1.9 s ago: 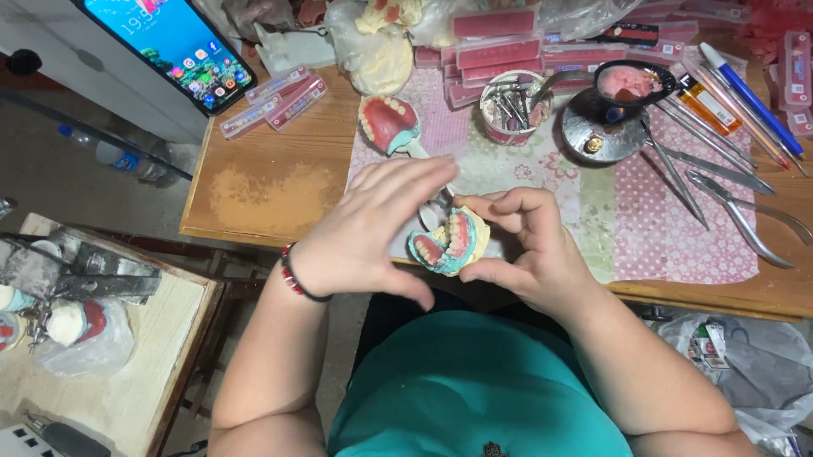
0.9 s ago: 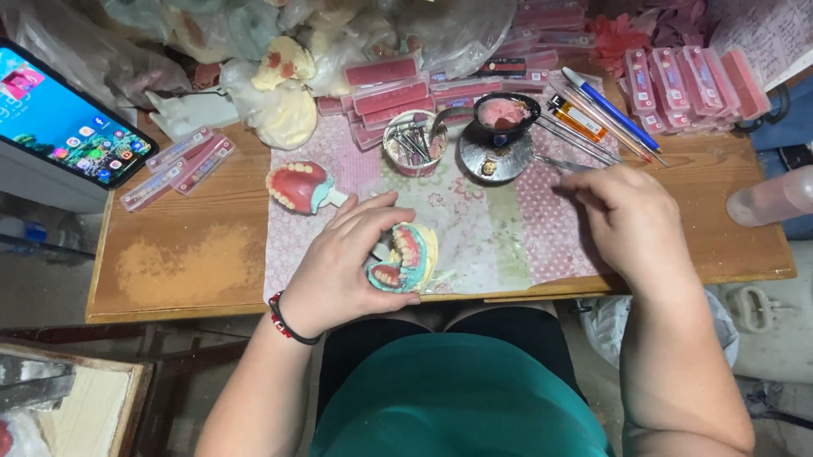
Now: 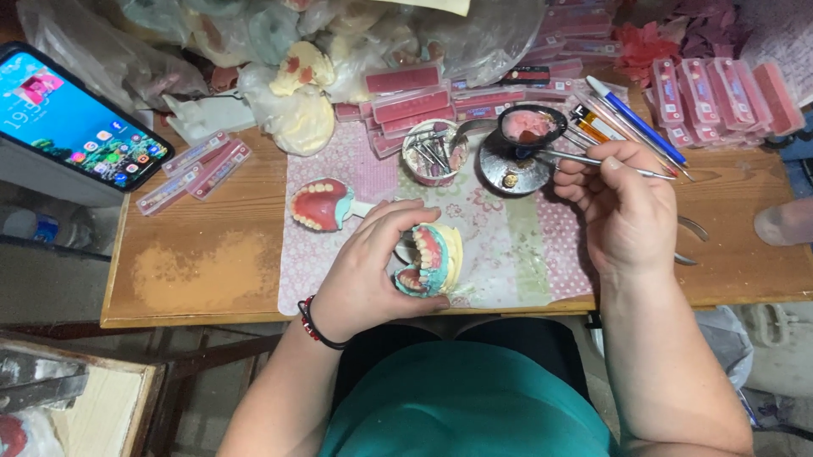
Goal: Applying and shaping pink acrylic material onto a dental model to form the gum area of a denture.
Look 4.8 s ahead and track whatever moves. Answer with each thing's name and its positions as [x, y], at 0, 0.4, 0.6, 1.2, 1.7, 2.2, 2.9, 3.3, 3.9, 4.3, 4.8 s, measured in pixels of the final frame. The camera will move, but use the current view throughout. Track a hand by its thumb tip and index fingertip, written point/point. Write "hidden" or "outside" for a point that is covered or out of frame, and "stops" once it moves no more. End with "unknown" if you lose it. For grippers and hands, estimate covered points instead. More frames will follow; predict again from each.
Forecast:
metal wax spatula: [605, 164] [609, 167] [623, 166] [623, 162] [604, 164] [583, 216] [529, 266] [625, 149] [590, 215] [530, 265] [539, 279]
right hand: [606, 162]/[594, 154] [612, 164]/[597, 159] [628, 160]/[611, 157] [642, 159]/[623, 155] [612, 161]/[599, 156] [589, 209]/[571, 211] [536, 265]/[530, 257] [637, 135]/[625, 140] [603, 208]/[590, 212] [546, 262]/[533, 257] [549, 281]/[538, 274]

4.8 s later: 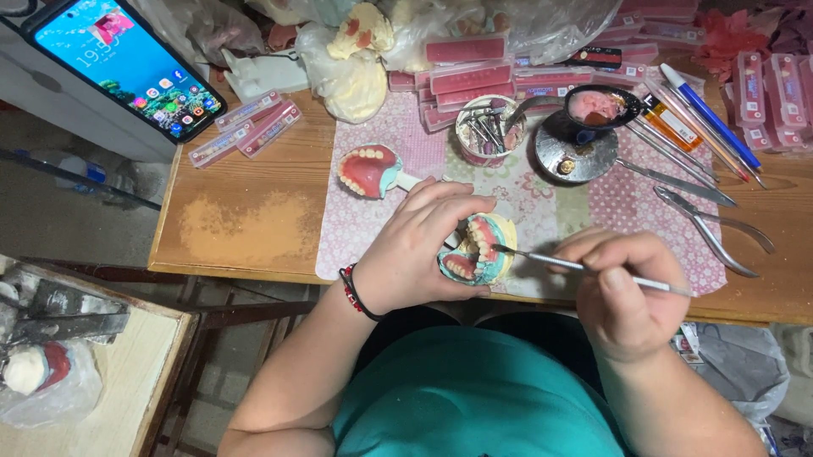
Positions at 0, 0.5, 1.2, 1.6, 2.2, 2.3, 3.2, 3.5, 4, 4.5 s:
metal wax spatula: [592, 269] [585, 309] [574, 332] [643, 320] [696, 157] [670, 196] [569, 259] [574, 267] [600, 269] [583, 274]
right hand: [605, 272]/[591, 264] [592, 309]/[577, 298] [573, 339]/[563, 320] [606, 310]/[603, 330] [716, 149]/[699, 148] [688, 185]/[663, 187] [589, 262]/[577, 253] [586, 273]/[580, 262] [609, 273]/[607, 260] [586, 274]/[580, 262]

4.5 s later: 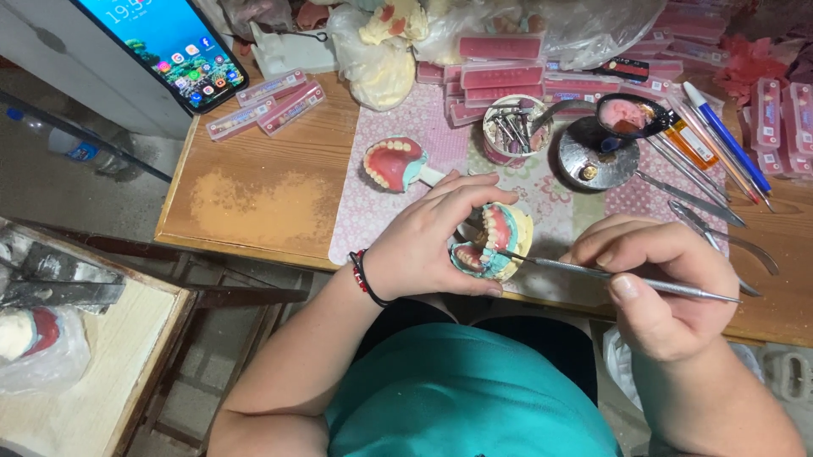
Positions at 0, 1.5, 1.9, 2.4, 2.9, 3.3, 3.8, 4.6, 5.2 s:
metal wax spatula: [615, 277] [706, 197] [698, 168] [657, 167] [701, 196] [684, 196] [621, 280] [601, 281] [604, 264]
round metal alcohol burner: [597, 156] [597, 156] [597, 156] [598, 156] [581, 184] stops
right hand: [619, 277]/[611, 265] [730, 181]/[711, 188] [714, 153]/[700, 160] [697, 144]/[677, 151] [717, 183]/[696, 186] [711, 189]/[694, 193] [643, 285]/[624, 274] [614, 286]/[603, 271] [619, 265]/[607, 251]

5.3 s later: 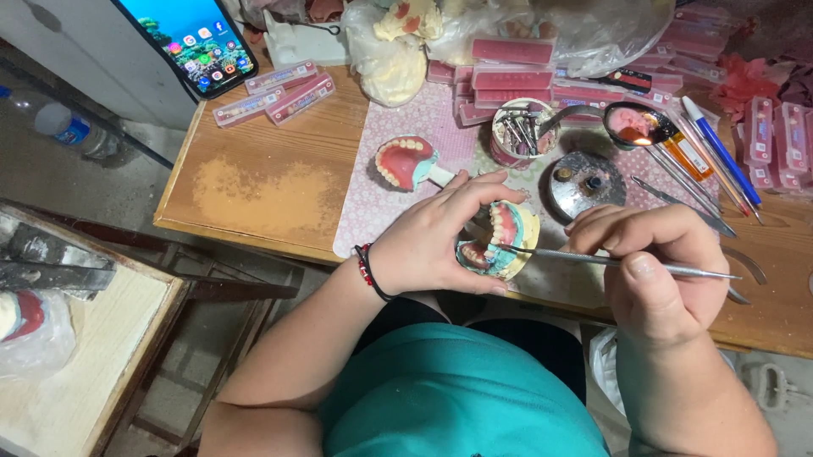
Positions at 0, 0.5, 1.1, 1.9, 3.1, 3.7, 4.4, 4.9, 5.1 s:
metal wax spatula: [615, 261] [615, 260] [615, 246] [681, 193] [643, 242] [596, 255] [741, 165] [731, 168] [697, 210]
left hand: [503, 294]/[518, 200] [503, 294]/[517, 198] [500, 293]/[517, 200] [501, 299]/[518, 210] [486, 267]/[515, 202] stops
right hand: [634, 259]/[619, 248] [632, 258]/[621, 246] [640, 236]/[616, 234] [712, 175]/[684, 188] [667, 237]/[639, 233] [620, 260]/[600, 252] [778, 159]/[745, 156] [760, 153]/[720, 156] [736, 194]/[689, 199]

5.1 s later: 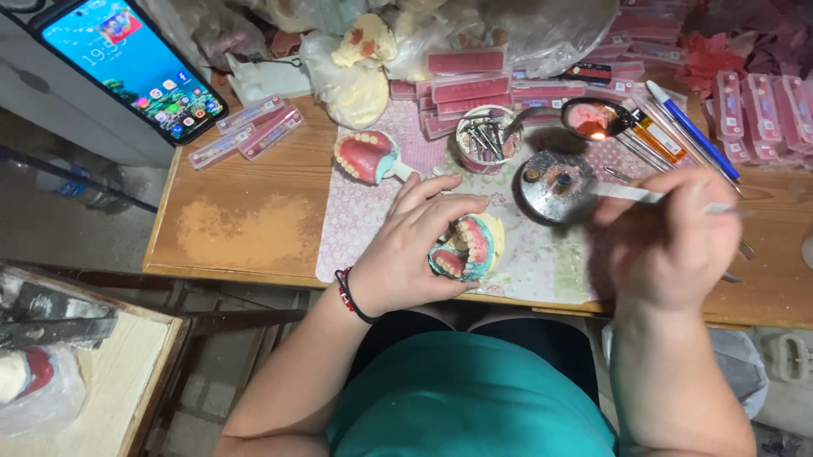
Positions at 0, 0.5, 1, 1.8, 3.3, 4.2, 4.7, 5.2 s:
metal wax spatula: [658, 198] [563, 247] [563, 245] [569, 257] [544, 323] [734, 178] [648, 207] [734, 219]
left hand: [468, 277]/[481, 210] [467, 276]/[482, 209] [465, 275]/[482, 208] [466, 275]/[481, 209] [468, 279]/[481, 210] [477, 286]/[484, 209] stops
right hand: [692, 178]/[650, 188] [587, 242]/[563, 243] [589, 236]/[564, 238] [593, 261]/[561, 253] [526, 356]/[523, 304] [758, 161]/[717, 168] [688, 174]/[644, 194] [797, 188]/[742, 220]

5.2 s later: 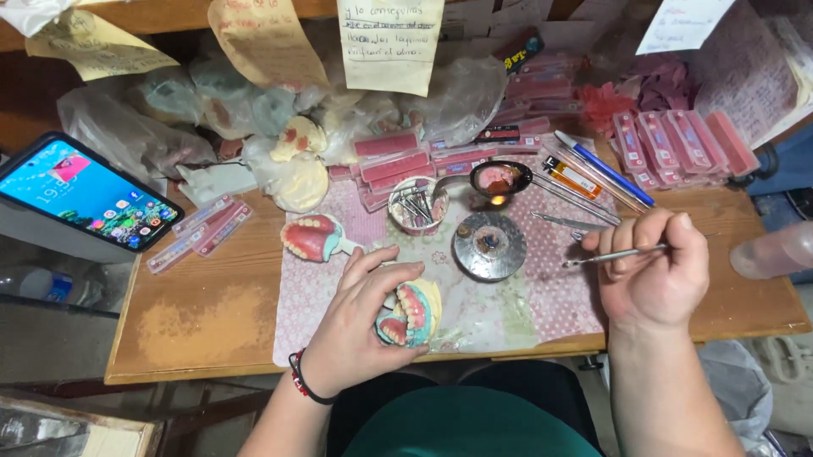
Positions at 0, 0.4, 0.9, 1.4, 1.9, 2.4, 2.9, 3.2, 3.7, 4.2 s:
hinged articulator with denture models: [408, 308] [407, 306] [408, 306] [408, 304] [375, 335] [359, 345] [361, 336] [339, 329] [370, 251] [386, 221]
metal wax spatula: [638, 251] [633, 252] [634, 253] [629, 258] [425, 298] [414, 318] [436, 320] [441, 338] [582, 266] [561, 238]
left hand: [427, 349]/[420, 275] [429, 345]/[417, 273] [424, 342]/[418, 273] [427, 344]/[417, 269] [399, 379]/[364, 311] [370, 390]/[328, 321] [285, 347]/[350, 315] [279, 305]/[375, 273] [355, 265]/[403, 204] [382, 226]/[420, 197]
right hand: [679, 217]/[644, 251] [670, 221]/[636, 251] [670, 220]/[637, 253] [654, 259]/[611, 234] [391, 389]/[418, 331] [375, 394]/[406, 352] [377, 400]/[430, 358] [373, 397]/[414, 362] [565, 263]/[562, 225] [570, 228]/[553, 230]

